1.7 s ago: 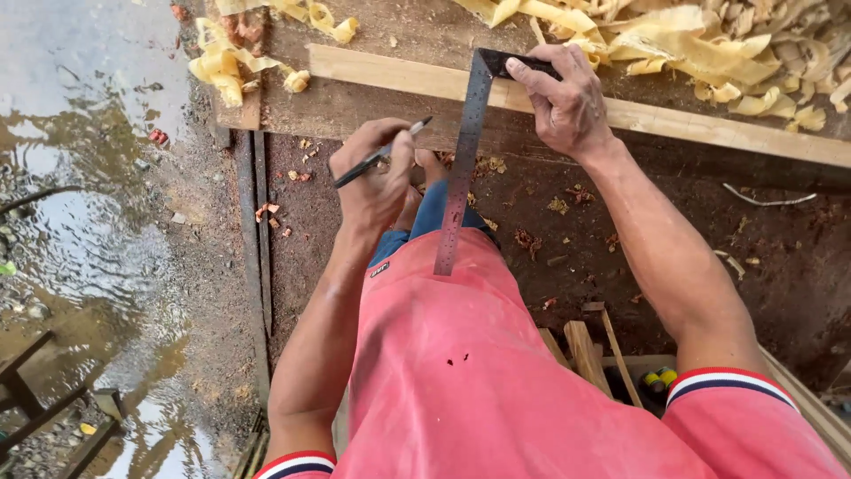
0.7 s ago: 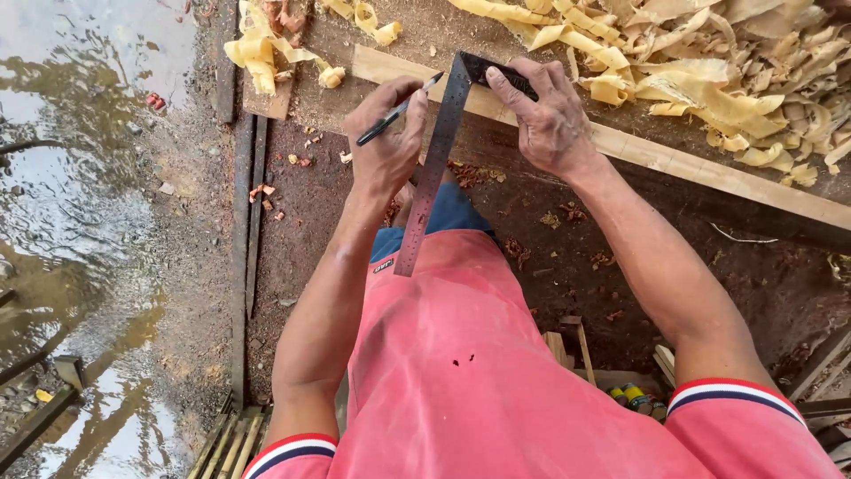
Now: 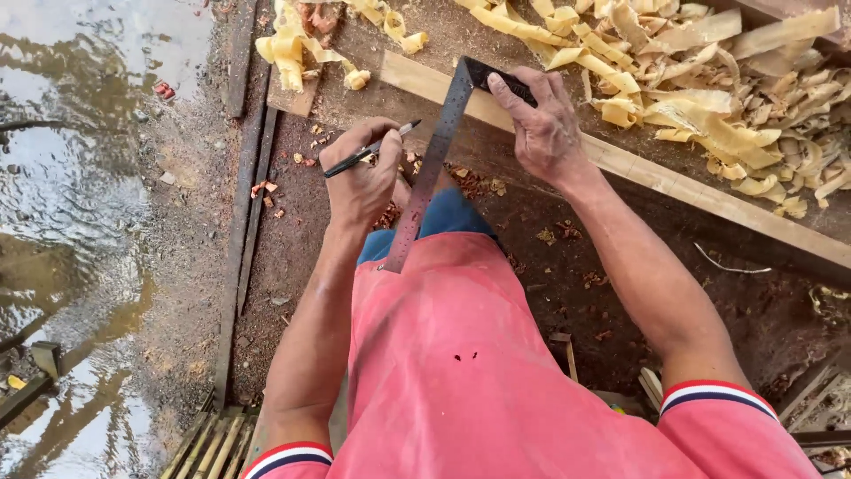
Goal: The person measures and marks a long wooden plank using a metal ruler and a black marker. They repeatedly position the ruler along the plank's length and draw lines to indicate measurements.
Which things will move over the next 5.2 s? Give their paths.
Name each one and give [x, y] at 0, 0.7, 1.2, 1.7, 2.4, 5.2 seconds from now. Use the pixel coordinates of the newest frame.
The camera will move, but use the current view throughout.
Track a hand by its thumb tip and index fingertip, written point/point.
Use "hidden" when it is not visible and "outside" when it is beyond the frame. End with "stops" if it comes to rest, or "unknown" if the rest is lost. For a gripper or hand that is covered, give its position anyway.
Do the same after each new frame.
metal try square ruler with black handle: [440, 140] [423, 132] [425, 130] [414, 97] outside [386, 7]
black marker pen: [371, 149] [366, 121] [391, 132] [381, 184] [349, 30] [454, 57]
long pale wooden plank: [645, 173] [645, 173] [645, 173] [645, 173] [650, 192] [586, 148]
left hand: [393, 130]/[403, 127] [386, 104]/[392, 95] [410, 104]/[419, 116] [395, 154]/[404, 167] [379, 18]/outside [468, 61]/[457, 64]
right hand: [519, 102]/[496, 74] [508, 97]/[476, 67] [510, 98]/[476, 68] [522, 128]/[541, 49] [578, 161]/[568, 145] [564, 176]/[590, 118]

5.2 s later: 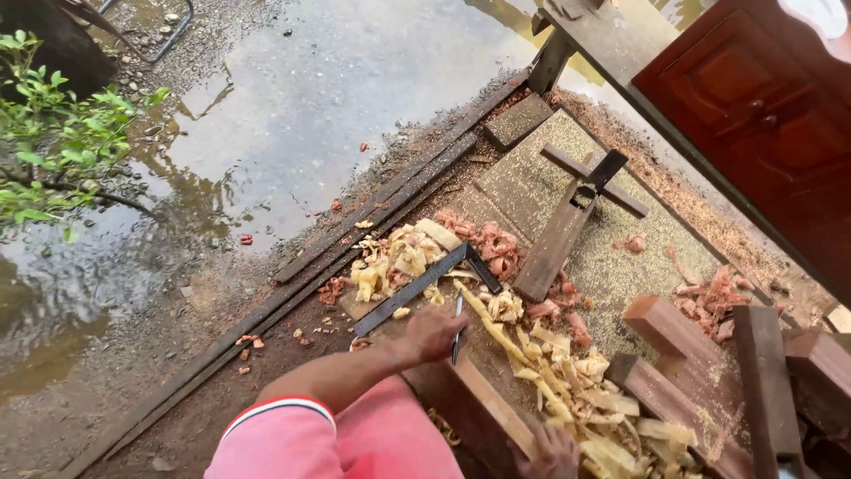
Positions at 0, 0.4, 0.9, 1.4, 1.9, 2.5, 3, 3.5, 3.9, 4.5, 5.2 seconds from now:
black marker pen: [457, 327] [397, 287] [429, 327] [398, 330] [380, 323] [407, 337] [487, 414] [474, 420] [455, 446] outside outside
long pale wooden plank: [521, 432] outside outside outside outside outside [558, 478] [569, 471] outside [611, 478] [645, 452]
left hand: [464, 333]/[457, 332] [425, 290]/[420, 289] [444, 333]/[452, 317] [398, 339]/[417, 339] [394, 327]/[404, 320] [421, 332]/[430, 323] [489, 438]/[494, 428] [491, 429]/[474, 416] [471, 451]/[478, 436] outside outside
right hand: [500, 447]/[528, 410] outside outside outside outside outside outside outside outside outside outside

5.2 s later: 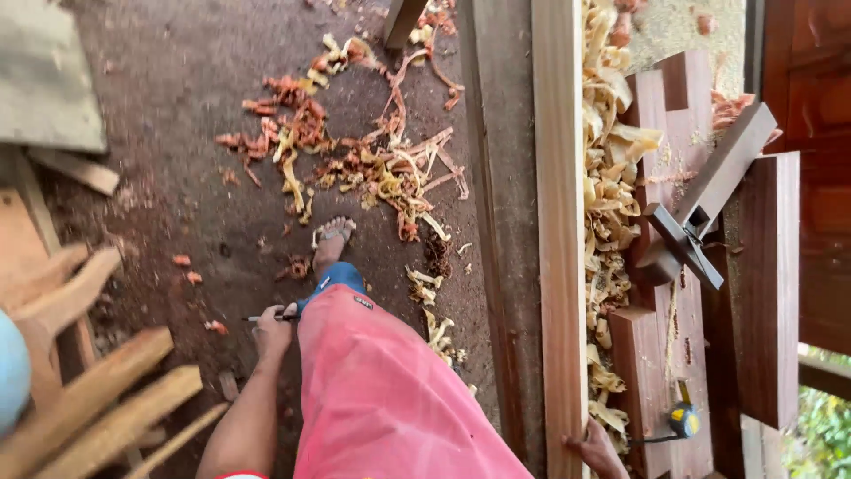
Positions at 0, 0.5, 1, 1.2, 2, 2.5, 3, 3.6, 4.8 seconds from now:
metal try square ruler with black handle: outside outside outside outside outside outside [570, 58] [433, 389] [522, 349]
black marker pen: [270, 318] [248, 191] [305, 41] outside outside outside outside [483, 324] [484, 353]
long pale wooden plank: [561, 266] [549, 248] [538, 230] [527, 268] [525, 293] stops
left hand: [293, 306]/[286, 308] [275, 178]/[263, 181] [323, 29]/[315, 43] outside outside outside [519, 8]/[511, 6] [463, 313]/[470, 314] [491, 364]/[484, 369]

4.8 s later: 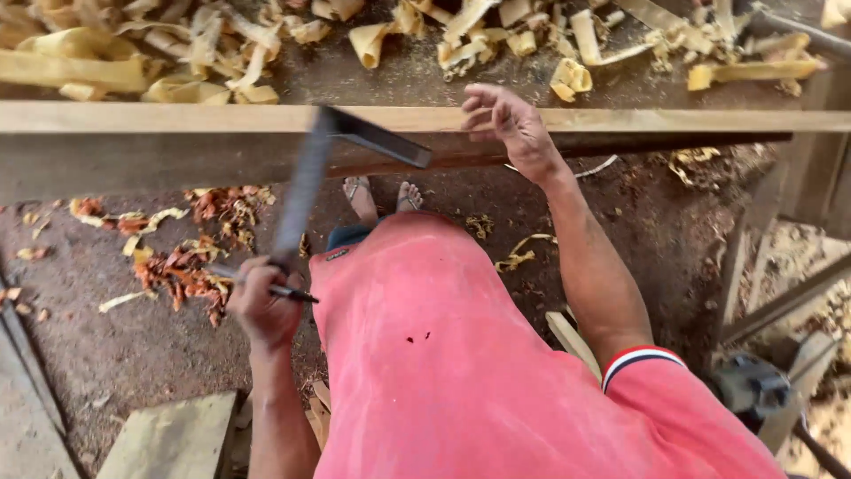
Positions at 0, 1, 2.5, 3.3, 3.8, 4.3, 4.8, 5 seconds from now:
metal try square ruler with black handle: [306, 180] [514, 117] [508, 111] [504, 124] stops
black marker pen: [263, 283] [382, 122] [380, 114] [365, 89] [448, 66] [441, 91] [448, 99] [449, 101]
left hand: [291, 261]/[284, 283] [416, 128]/[413, 127] [413, 120]/[411, 121] [387, 72]/[397, 73] [464, 48]/[485, 66] [467, 80]/[464, 101] stops
right hand: [495, 108]/[465, 94] [569, 131]/[572, 148] stops

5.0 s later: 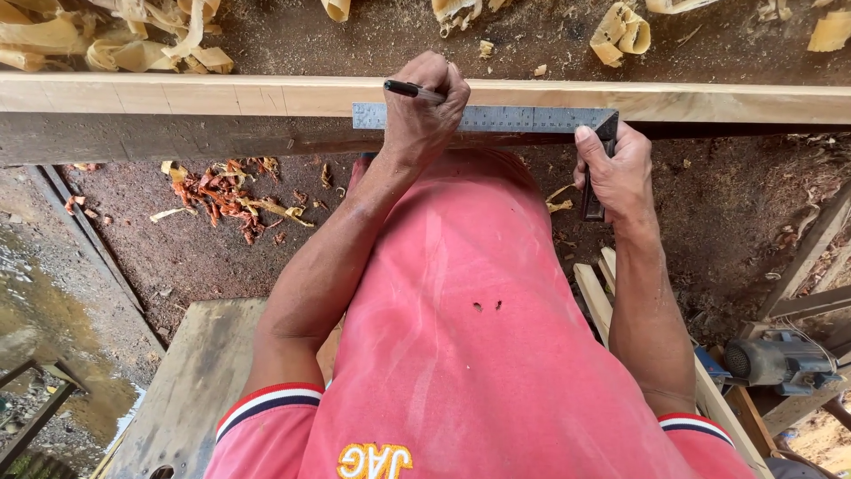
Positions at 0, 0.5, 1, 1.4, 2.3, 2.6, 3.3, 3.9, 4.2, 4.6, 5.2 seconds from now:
metal try square ruler with black handle: [503, 118] [501, 119] [498, 118] [499, 117] [475, 118] [475, 117] [477, 119] [470, 123] [471, 124] [471, 123] [504, 163]
black marker pen: [418, 92] [389, 73] [409, 87] [398, 79] [377, 65] [378, 65] [384, 67] [484, 78] [485, 88] [487, 90] [460, 190]
left hand: [448, 66]/[439, 97] [436, 52]/[424, 86] [443, 66]/[428, 97] [440, 57]/[431, 91] [427, 48]/[406, 87] [427, 50]/[407, 87] [438, 44]/[416, 82] [518, 67]/[505, 96] [515, 73]/[506, 98] [516, 72]/[506, 96] [444, 194]/[450, 186]
right hand: [576, 127]/[585, 150] [576, 127]/[585, 149] [575, 128]/[584, 147] [575, 127]/[584, 147] [554, 129]/[561, 147] [554, 128]/[563, 145] [556, 127]/[566, 148] [557, 128]/[558, 140] [558, 128]/[561, 143] [557, 126]/[561, 143] [562, 145]/[573, 117]

